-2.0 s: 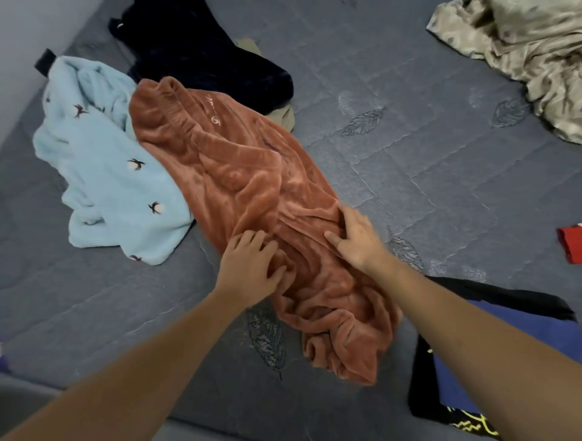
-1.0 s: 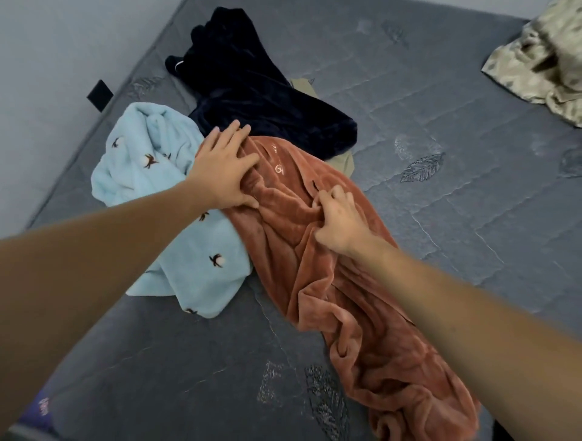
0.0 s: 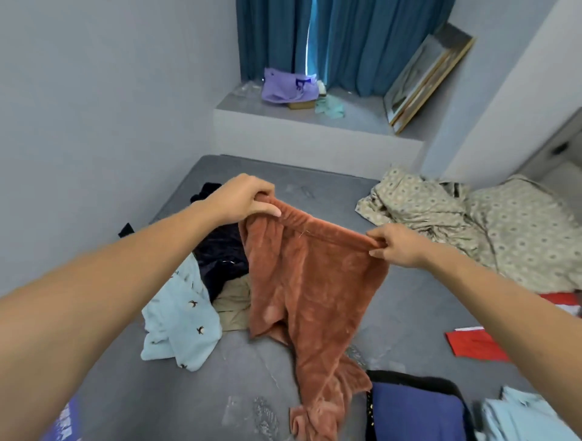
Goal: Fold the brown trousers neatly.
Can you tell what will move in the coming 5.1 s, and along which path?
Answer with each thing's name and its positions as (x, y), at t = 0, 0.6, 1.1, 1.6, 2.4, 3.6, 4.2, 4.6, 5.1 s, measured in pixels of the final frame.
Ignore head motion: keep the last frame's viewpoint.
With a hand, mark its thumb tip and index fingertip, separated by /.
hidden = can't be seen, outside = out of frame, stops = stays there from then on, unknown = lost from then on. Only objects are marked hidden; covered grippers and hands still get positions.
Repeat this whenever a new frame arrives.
brown fleece trousers: (314, 314) (449, 256) (458, 160) (413, 205) (432, 179) (418, 186) (486, 311) hidden hidden
left hand: (282, 215)/(262, 210) outside outside outside outside outside outside unknown
right hand: (374, 254)/(383, 250) outside outside outside outside outside outside unknown

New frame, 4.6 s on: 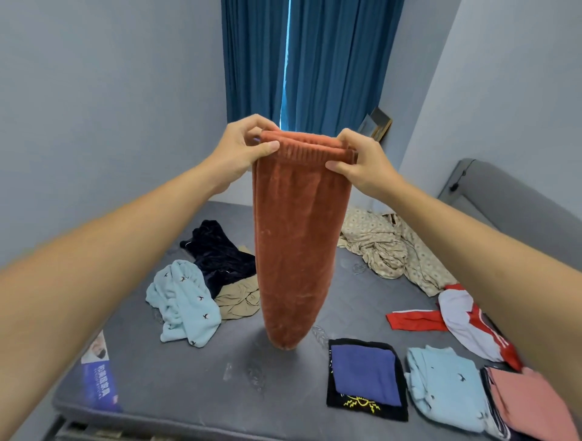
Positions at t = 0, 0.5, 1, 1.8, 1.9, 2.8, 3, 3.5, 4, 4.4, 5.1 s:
brown fleece trousers: (296, 241) (266, 341) (287, 310) (284, 337) (284, 338) (281, 361) (280, 358) (278, 366) (278, 384) (279, 389) (289, 368)
left hand: (279, 143)/(279, 138) (250, 164)/(253, 164) (277, 227)/(279, 226) (279, 286)/(278, 277) (278, 286)/(277, 277) (274, 361)/(262, 347) (270, 385)/(258, 374) (270, 424)/(264, 419) outside outside (284, 398)/(281, 390)
right hand: (328, 163)/(341, 158) (311, 192)/(322, 185) (304, 239)/(308, 235) (287, 288)/(290, 280) (288, 288)/(291, 279) (293, 356)/(302, 339) (292, 382)/(303, 365) (284, 428)/(296, 419) outside outside (296, 406)/(312, 375)

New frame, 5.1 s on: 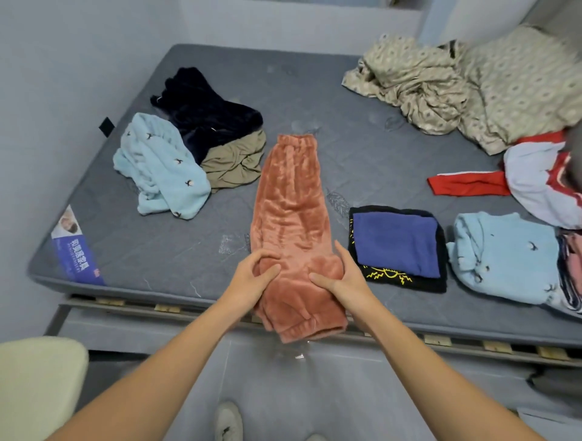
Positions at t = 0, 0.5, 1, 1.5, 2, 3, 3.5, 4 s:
brown fleece trousers: (293, 232) (291, 212) (291, 205) (292, 209) (296, 209) (292, 196) (295, 220) (294, 195)
left hand: (285, 269)/(282, 260) (277, 217)/(278, 214) (285, 166)/(288, 167) (296, 169)/(291, 151) (287, 147)/(282, 129) (277, 212)/(263, 202) (271, 238)/(264, 224) (273, 155)/(269, 163)
right hand: (304, 279)/(329, 241) (307, 222)/(311, 212) (298, 164)/(300, 167) (303, 171)/(308, 157) (305, 150)/(312, 139) (303, 216)/(323, 201) (303, 240)/(316, 229) (319, 160)/(326, 167)

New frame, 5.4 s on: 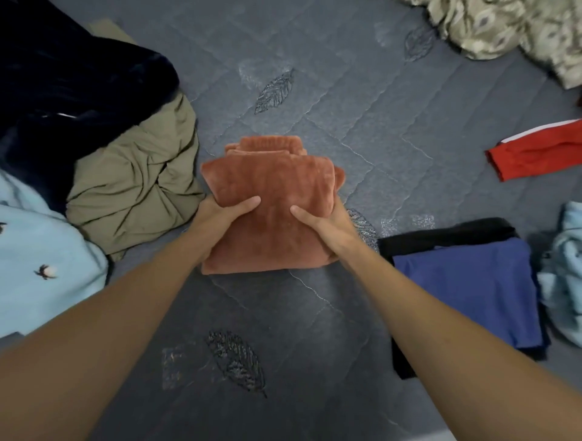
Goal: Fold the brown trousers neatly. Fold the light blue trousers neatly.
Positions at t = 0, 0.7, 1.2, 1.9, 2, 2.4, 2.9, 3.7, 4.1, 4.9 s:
brown fleece trousers: (271, 209) (497, 286) (503, 305) (463, 301) stops
left hand: (260, 198)/(244, 192) (506, 283)/(464, 258) (510, 287)/(510, 247) (470, 276)/(461, 241) (483, 280)/(470, 243) outside unknown
right hand: (288, 209)/(314, 191) (558, 293)/(558, 241) (518, 292)/(525, 251) (484, 278)/(493, 241) (507, 284)/(512, 246) outside unknown

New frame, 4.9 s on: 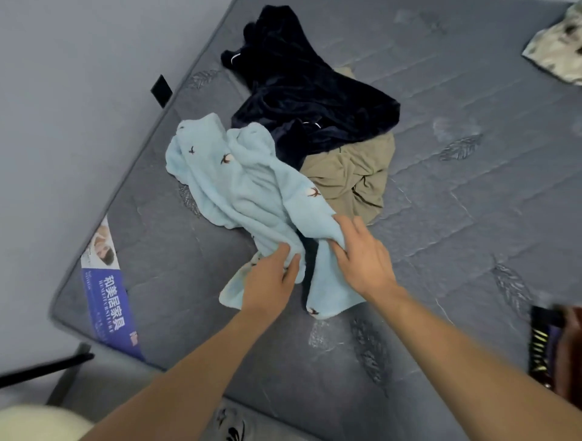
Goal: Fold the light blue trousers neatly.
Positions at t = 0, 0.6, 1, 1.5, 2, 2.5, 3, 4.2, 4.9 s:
light blue patterned trousers: (268, 214) (327, 273) (310, 276) (316, 287) (317, 288) (312, 286) (323, 283) hidden hidden
left hand: (296, 256)/(286, 267) (324, 284)/(316, 290) (205, 200)/(173, 195) (214, 227)/(204, 215) (190, 224)/(189, 239) (207, 234)/(195, 226) (202, 213)/(195, 197) unknown
right hand: (331, 237)/(334, 220) (375, 285)/(384, 260) (253, 182)/(269, 153) (253, 222)/(264, 207) (232, 202)/(244, 208) (224, 242)/(226, 231) (251, 231)/(264, 220) unknown

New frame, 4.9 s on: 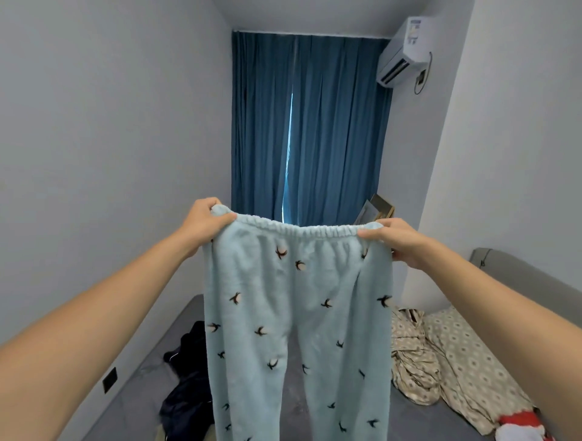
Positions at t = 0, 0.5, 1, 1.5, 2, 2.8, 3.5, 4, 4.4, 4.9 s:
light blue patterned trousers: (298, 327) (276, 316) (267, 307) (272, 296) (287, 292) (313, 359) outside (286, 439) (284, 440) outside
left hand: (236, 216)/(225, 220) (292, 176)/(277, 190) (287, 197)/(277, 191) (261, 179)/(253, 177) (260, 170)/(253, 174) (280, 211)/(266, 212) (198, 254)/(182, 257) (271, 302)/(265, 304) (275, 349)/(270, 351) (277, 383)/(274, 374)
right hand: (356, 234)/(360, 237) (284, 183)/(287, 189) (291, 218)/(293, 203) (300, 205)/(308, 200) (314, 191)/(323, 179) (343, 231)/(342, 221) (310, 295)/(312, 275) (309, 321)/(313, 314) (299, 361)/(304, 356) (288, 393)/(293, 380)

